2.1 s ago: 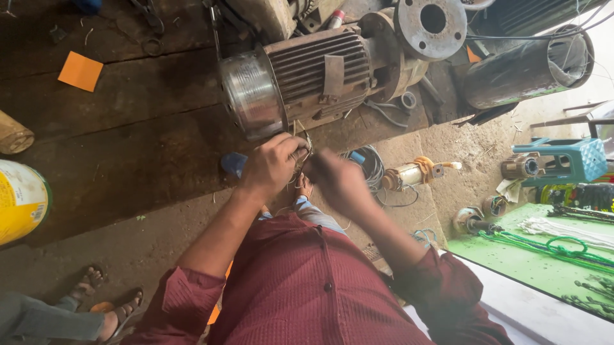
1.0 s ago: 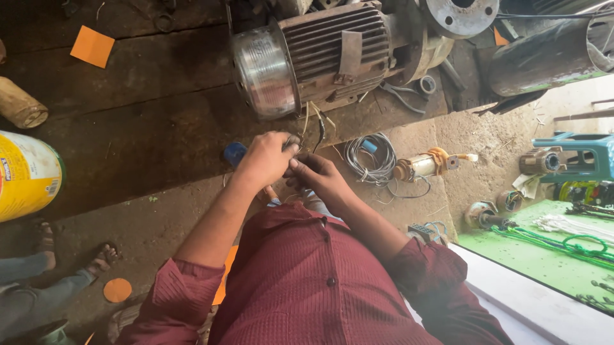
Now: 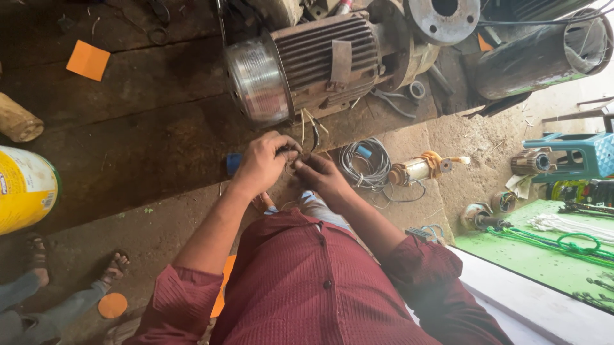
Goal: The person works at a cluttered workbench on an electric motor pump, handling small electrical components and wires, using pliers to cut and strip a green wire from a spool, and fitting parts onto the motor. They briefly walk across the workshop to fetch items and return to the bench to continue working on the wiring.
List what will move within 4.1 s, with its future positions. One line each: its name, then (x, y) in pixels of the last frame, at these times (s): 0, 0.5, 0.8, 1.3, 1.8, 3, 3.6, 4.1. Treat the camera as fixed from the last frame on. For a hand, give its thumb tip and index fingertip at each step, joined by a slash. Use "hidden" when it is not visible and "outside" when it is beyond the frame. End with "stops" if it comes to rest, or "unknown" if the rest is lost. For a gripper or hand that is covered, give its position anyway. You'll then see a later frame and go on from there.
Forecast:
blue cylindrical capacitor: (234, 163) (238, 163) (233, 160) (169, 106) (106, 52) stops
left hand: (295, 155)/(296, 148) (295, 154)/(298, 148) (290, 161)/(286, 157) (139, 57)/(114, 58) (290, 139)/(296, 142) (280, 192)/(285, 194) (268, 194)/(271, 188) (298, 148)/(285, 138)
right hand: (298, 161)/(294, 156) (313, 154)/(311, 152) (309, 177)/(307, 173) (317, 191)/(311, 183) (316, 183)/(314, 175) (401, 108)/(403, 82) (399, 109)/(393, 85) (392, 108)/(386, 88)

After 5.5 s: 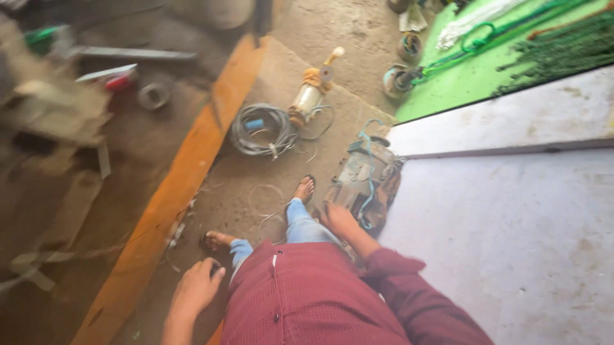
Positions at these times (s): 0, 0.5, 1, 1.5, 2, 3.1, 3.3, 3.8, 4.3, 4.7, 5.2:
dark metal cutting pliers: hidden (418, 209) (463, 113) (504, 25) outside hidden hidden outside outside outside outside
left hand: (225, 265)/(216, 261) (293, 181)/(282, 175) (338, 53)/(331, 45) outside outside (398, 21)/(389, 27) (391, 19)/(380, 28) outside outside outside outside
right hand: (312, 212)/(321, 194) (399, 210)/(403, 213) (444, 100)/(447, 101) (488, 35)/(492, 35) outside outside outside outside outside outside outside

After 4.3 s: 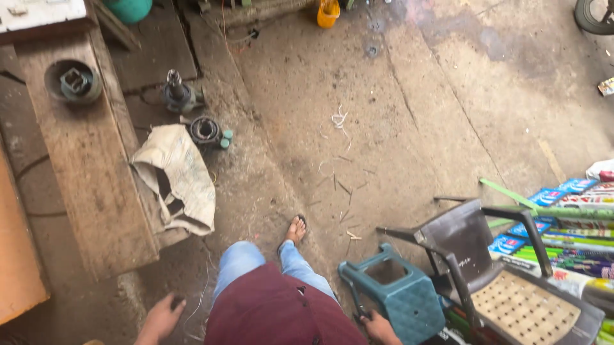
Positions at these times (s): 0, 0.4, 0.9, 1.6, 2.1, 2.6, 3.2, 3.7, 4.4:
dark metal cutting pliers: (363, 312) (382, 242) (387, 146) (392, 38) hidden hidden outside outside outside
left hand: (196, 292)/(185, 283) (237, 230)/(227, 223) (255, 114)/(245, 113) outside outside outside outside outside outside
right hand: (357, 312)/(365, 310) (376, 242)/(382, 243) (370, 153)/(376, 155) (386, 36)/(391, 42) outside outside outside outside outside

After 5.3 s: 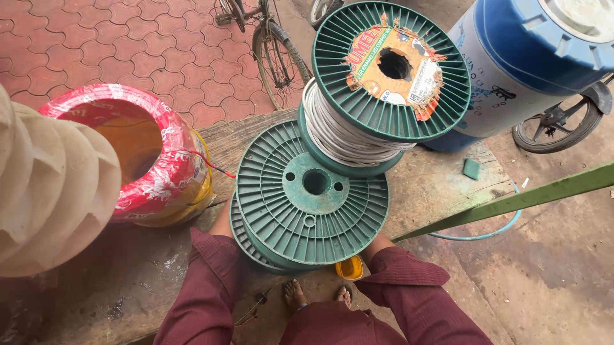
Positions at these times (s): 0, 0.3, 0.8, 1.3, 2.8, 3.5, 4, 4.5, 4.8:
dark metal cutting pliers: hidden hidden (394, 233) (350, 268) outside (313, 331) outside outside outside
length of green wire: hidden hidden (202, 266) outside outside outside outside outside outside
stack of green wire spools: (312, 187) (313, 189) (292, 177) (292, 177) (292, 177) (292, 177) (292, 177) hidden hidden
left hand: (275, 166)/(279, 157) (277, 162)/(281, 152) (182, 280)/(171, 277) outside outside outside outside outside outside
right hand: (332, 190)/(329, 185) (333, 189)/(330, 184) (388, 242)/(384, 234) (352, 282)/(344, 271) outside (321, 337)/(315, 318) outside outside outside

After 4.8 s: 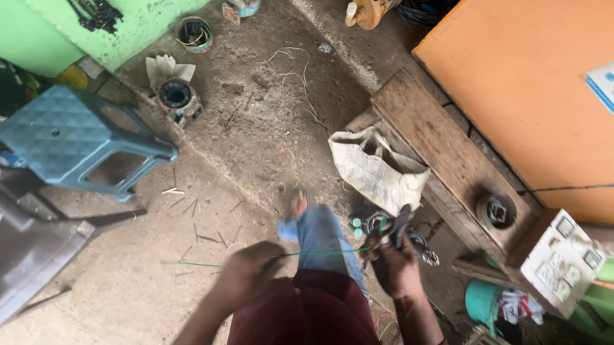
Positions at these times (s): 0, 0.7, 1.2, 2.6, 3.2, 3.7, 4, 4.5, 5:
dark metal cutting pliers: (399, 227) (412, 13) outside outside outside outside outside outside outside
length of green wire: (302, 254) outside hidden outside outside outside outside outside outside
left hand: (281, 264)/(281, 257) outside outside outside outside outside outside outside outside
right hand: (383, 236)/(381, 228) (400, 18)/(395, 19) outside outside outside outside outside outside outside

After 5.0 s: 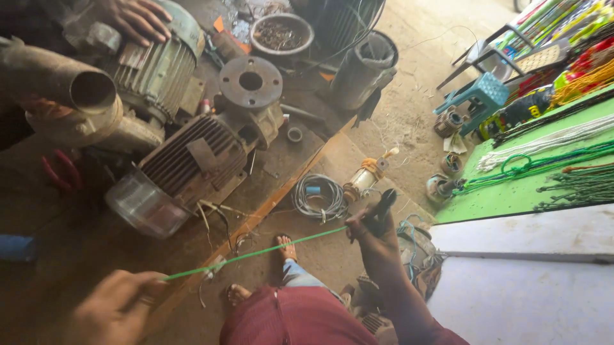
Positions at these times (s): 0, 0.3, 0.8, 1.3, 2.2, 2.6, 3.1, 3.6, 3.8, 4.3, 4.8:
dark metal cutting pliers: (382, 206) (364, 201) (265, 232) (257, 226) (253, 242) (247, 245) (228, 260) (182, 281) (175, 281) stops
length of green wire: (257, 252) (205, 253) (156, 282) (249, 221) (248, 236) (243, 241) (217, 250) (167, 284) (160, 282) (157, 287) (166, 273)
left hand: (163, 286)/(159, 279) (68, 281)/(64, 277) (218, 241)/(218, 223) (242, 229)/(236, 222) (240, 248)/(235, 240) (257, 261)/(237, 239) (223, 268)/(208, 267) (176, 289)/(161, 304) (171, 289)/(156, 305) (143, 306)/(134, 304) (167, 303)/(139, 295)
right hand: (354, 225)/(365, 210) (341, 217)/(346, 205) (270, 247)/(257, 224) (264, 248)/(255, 216) (261, 261)/(257, 232) (259, 257)/(252, 235) (244, 288)/(221, 257) (198, 308)/(172, 283) (185, 316)/(162, 282) (188, 296)/(179, 284) (191, 289)/(176, 269)

